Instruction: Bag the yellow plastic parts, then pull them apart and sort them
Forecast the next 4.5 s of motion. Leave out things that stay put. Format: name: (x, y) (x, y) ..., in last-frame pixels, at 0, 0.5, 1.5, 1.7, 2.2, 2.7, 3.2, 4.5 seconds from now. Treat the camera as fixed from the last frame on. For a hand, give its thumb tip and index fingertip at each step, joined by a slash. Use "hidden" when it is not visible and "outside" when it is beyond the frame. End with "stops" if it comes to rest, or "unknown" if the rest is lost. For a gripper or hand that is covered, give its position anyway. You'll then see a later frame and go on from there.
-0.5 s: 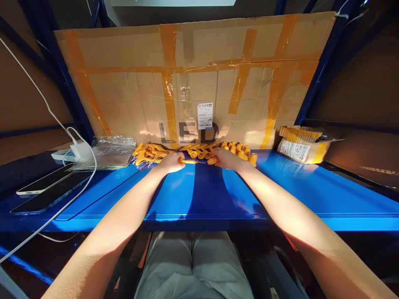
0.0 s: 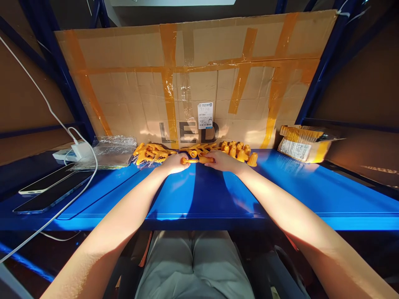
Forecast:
left hand: (187, 164)/(188, 162) (185, 168)/(186, 165) (188, 167)/(186, 165) (188, 168)/(186, 165) (188, 167)/(187, 165) (188, 168)/(188, 165) (189, 167)/(187, 165) (198, 166)/(192, 165)
right hand: (205, 164)/(203, 160) (203, 166)/(199, 163) (204, 168)/(206, 161) (202, 159)/(208, 166) (203, 163)/(208, 162) (203, 155)/(210, 168) (201, 165)/(202, 159) (205, 167)/(207, 163)

